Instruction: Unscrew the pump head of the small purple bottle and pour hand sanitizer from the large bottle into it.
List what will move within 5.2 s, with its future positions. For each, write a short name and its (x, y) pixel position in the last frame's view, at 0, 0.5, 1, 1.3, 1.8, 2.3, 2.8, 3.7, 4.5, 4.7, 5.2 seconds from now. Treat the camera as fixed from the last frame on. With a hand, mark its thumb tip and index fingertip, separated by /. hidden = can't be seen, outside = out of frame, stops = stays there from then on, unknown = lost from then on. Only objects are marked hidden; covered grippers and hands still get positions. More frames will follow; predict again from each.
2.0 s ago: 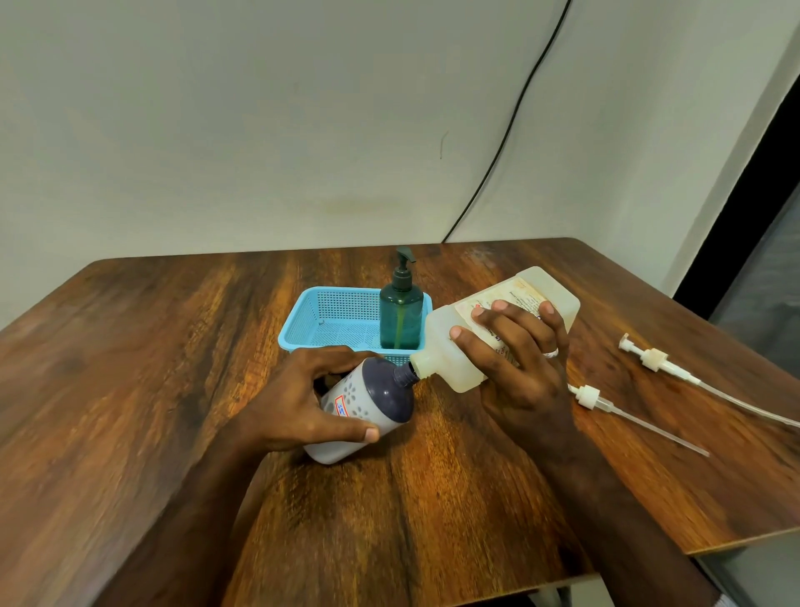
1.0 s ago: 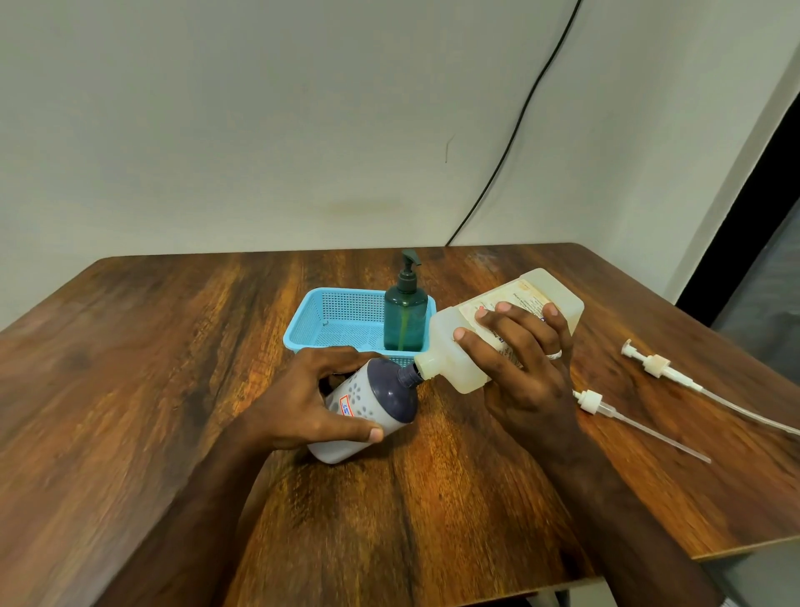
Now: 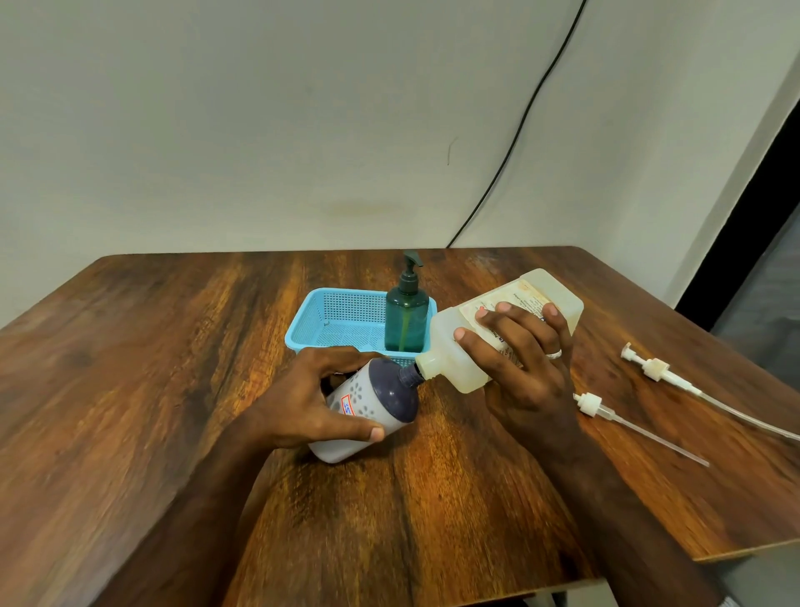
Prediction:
large translucent sanitizer bottle: (505, 329) (504, 327) (504, 325) (505, 325) (503, 322) (502, 321) (499, 319) (495, 313) (492, 309) stops
right hand: (473, 353)/(471, 318) (474, 351)/(470, 317) (472, 349)/(468, 316) (473, 350)/(469, 316) (473, 348)/(468, 314) (473, 343)/(465, 313) (474, 340)/(462, 309) (472, 333)/(458, 304) (469, 328)/(457, 301) stops

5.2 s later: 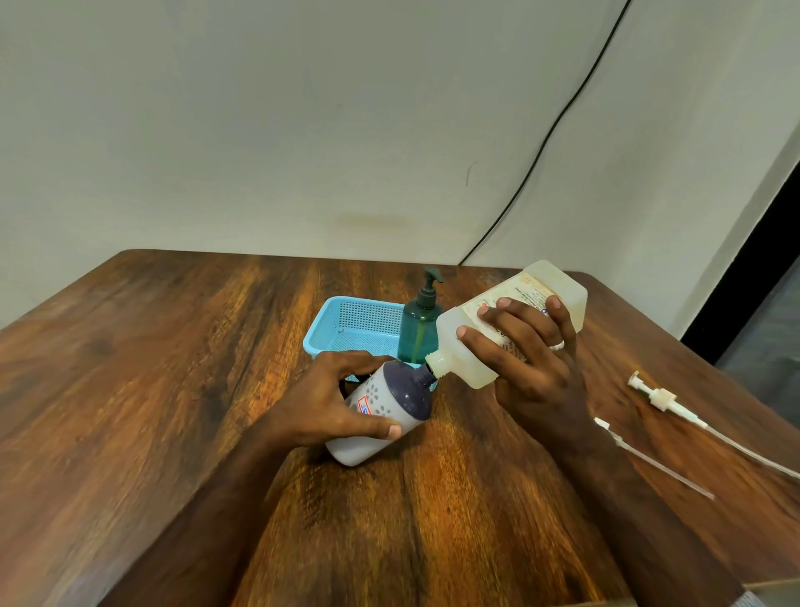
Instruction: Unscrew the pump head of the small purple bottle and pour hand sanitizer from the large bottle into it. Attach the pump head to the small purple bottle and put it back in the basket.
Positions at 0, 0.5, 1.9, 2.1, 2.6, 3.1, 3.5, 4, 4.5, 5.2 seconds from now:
small purple bottle: (381, 412) (382, 409) (389, 409) (389, 409) (394, 409) (404, 408) (403, 407) (434, 412) (498, 411) (503, 412)
large translucent sanitizer bottle: (510, 323) (507, 319) (493, 310) (492, 308) (495, 305) (497, 297) (494, 301) (511, 353) (570, 371) (574, 364)
white pump head with short straight tube: (616, 438) (616, 438) (616, 438) (616, 438) (616, 438) (616, 438) (616, 438) (616, 438) (616, 438) (640, 435)
left hand: (397, 421)/(402, 371) (399, 419)/(402, 371) (406, 414)/(406, 361) (405, 414)/(406, 363) (410, 415)/(412, 360) (420, 417)/(419, 361) (420, 416)/(421, 364) (449, 420)/(441, 367) (514, 427)/(497, 369) (511, 438)/(499, 369)
right hand: (488, 340)/(474, 316) (492, 334)/(472, 313) (487, 325)/(471, 302) (485, 325)/(470, 301) (489, 328)/(473, 302) (492, 322)/(477, 293) (484, 327)/(476, 296) (486, 375)/(513, 316) (520, 374)/(553, 348) (596, 422)/(606, 398)

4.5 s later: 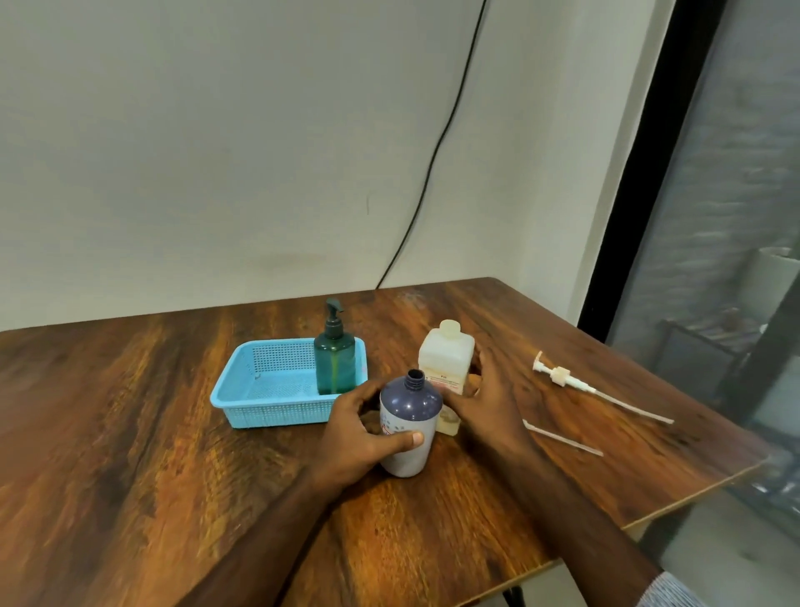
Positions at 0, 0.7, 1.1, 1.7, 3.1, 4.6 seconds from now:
white pump head with short straight tube: (530, 427) (529, 416) (523, 423) (509, 326) (381, 363) (375, 371)
right hand: (424, 385)/(455, 352) (501, 413)/(507, 388) (495, 417)/(504, 391) (486, 305)/(506, 282) (402, 366)/(411, 340) (390, 376)/(413, 351)

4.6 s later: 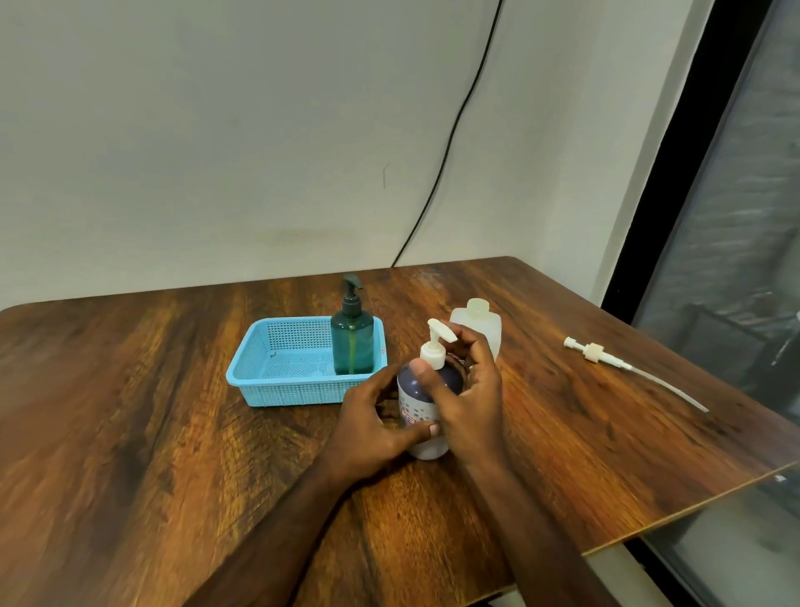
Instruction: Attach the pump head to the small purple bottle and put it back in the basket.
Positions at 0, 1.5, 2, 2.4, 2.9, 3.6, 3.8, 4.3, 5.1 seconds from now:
small purple bottle: (424, 408) (421, 409) (423, 409) (418, 414) (413, 414) (422, 420) (414, 422) (294, 328) (267, 338)
white pump head with short straight tube: (432, 354) (430, 356) (431, 356) (421, 361) (422, 361) (427, 364) (412, 368) (301, 269) (271, 299)
left hand: (438, 423)/(421, 363) (437, 421)/(418, 364) (434, 423)/(417, 366) (424, 426)/(415, 370) (428, 427)/(420, 369) (384, 420)/(380, 412) (361, 410)/(360, 408) (255, 335)/(245, 348) (228, 345)/(229, 355)
right hand: (417, 357)/(442, 332) (405, 355)/(438, 345) (414, 355)/(434, 345) (421, 359)/(407, 344) (412, 359)/(417, 347) (416, 440)/(419, 361) (391, 438)/(417, 357) (257, 326)/(309, 285) (229, 343)/(293, 301)

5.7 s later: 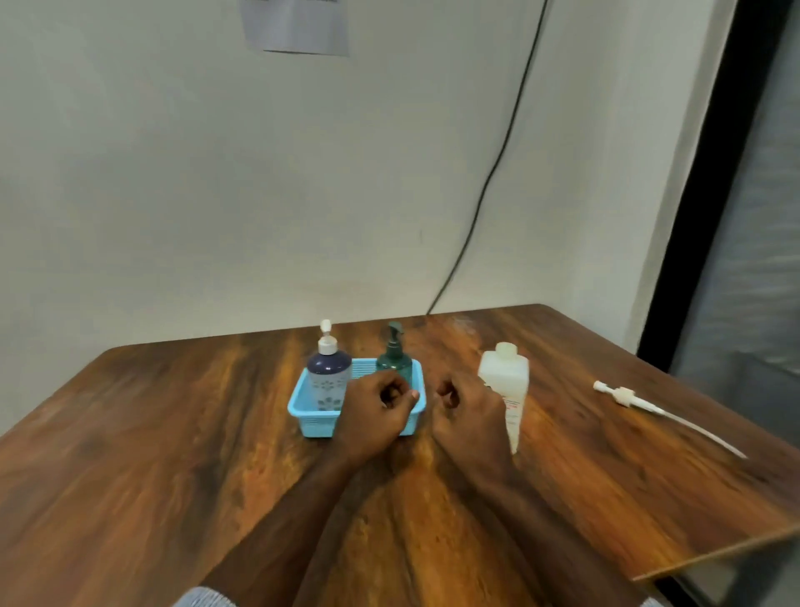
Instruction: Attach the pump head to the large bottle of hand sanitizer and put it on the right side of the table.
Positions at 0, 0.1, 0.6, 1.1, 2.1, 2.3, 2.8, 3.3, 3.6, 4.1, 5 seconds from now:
large translucent sanitizer bottle: (502, 395) (502, 395) (499, 396) (490, 385) (480, 387) (481, 388) (487, 392) stops
cream-collared pump head with long curved tube: (642, 404) (642, 404) (629, 399) (605, 397) (589, 292) (577, 296) (507, 348) (515, 351) (520, 351) (525, 356) (518, 353)
left hand: (415, 393)/(408, 394) (457, 403)/(449, 391) (519, 423)/(486, 368) (506, 412)/(475, 372) (491, 404)/(460, 367) (491, 405)/(461, 367) (499, 413)/(479, 374) (499, 415)/(477, 369) stops
right hand: (424, 399)/(434, 391) (466, 411)/(479, 399) (613, 405)/(620, 396) (606, 395)/(605, 377) (614, 280)/(625, 266) (597, 282)/(606, 267) (510, 351)/(513, 336) (509, 355)/(520, 339) (519, 344)/(523, 330) (505, 352)/(531, 334) (513, 350)/(523, 337)

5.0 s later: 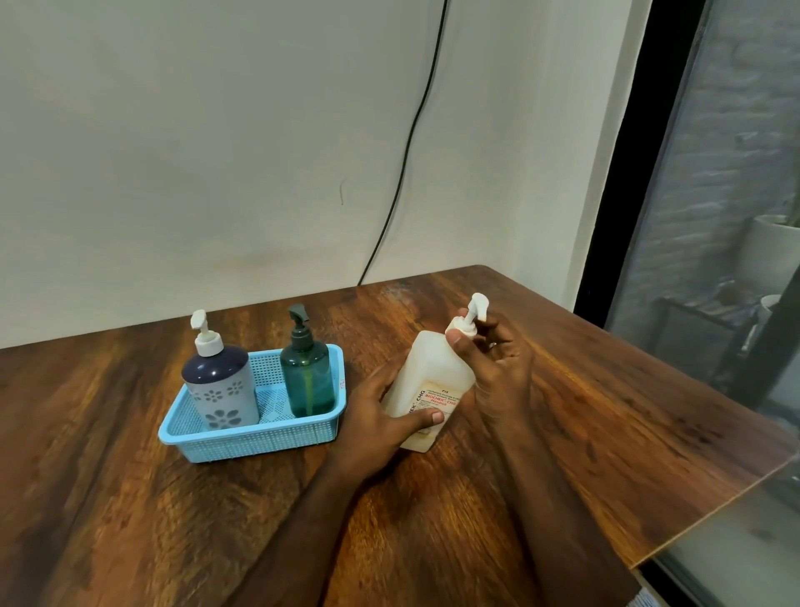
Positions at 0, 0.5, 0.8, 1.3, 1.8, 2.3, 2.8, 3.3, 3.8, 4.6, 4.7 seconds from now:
large translucent sanitizer bottle: (428, 388) (427, 388) (428, 387) (427, 386) (427, 386) (426, 385) (424, 385) (424, 383) (428, 379) (398, 387) (397, 389)
cream-collared pump head with long curved tube: (461, 329) (463, 331) (460, 328) (453, 329) (456, 329) (454, 331) (454, 329) (453, 331) (460, 331) (396, 325) (395, 325)
left hand: (444, 412)/(416, 351) (445, 412)/(419, 356) (443, 413)/(418, 356) (439, 411)/(414, 354) (441, 410)/(413, 356) (437, 412)/(418, 364) (437, 411)/(413, 357) (441, 406)/(410, 349) (440, 404)/(402, 352) (375, 433)/(358, 407) (351, 436)/(342, 425)
right hand: (454, 331)/(465, 313) (441, 327)/(469, 321) (453, 330)/(458, 318) (450, 336)/(457, 316) (459, 323)/(451, 310) (467, 322)/(448, 309) (451, 325)/(449, 314) (445, 335)/(457, 314) (400, 377)/(476, 318) (367, 403)/(420, 335) (370, 404)/(425, 334)

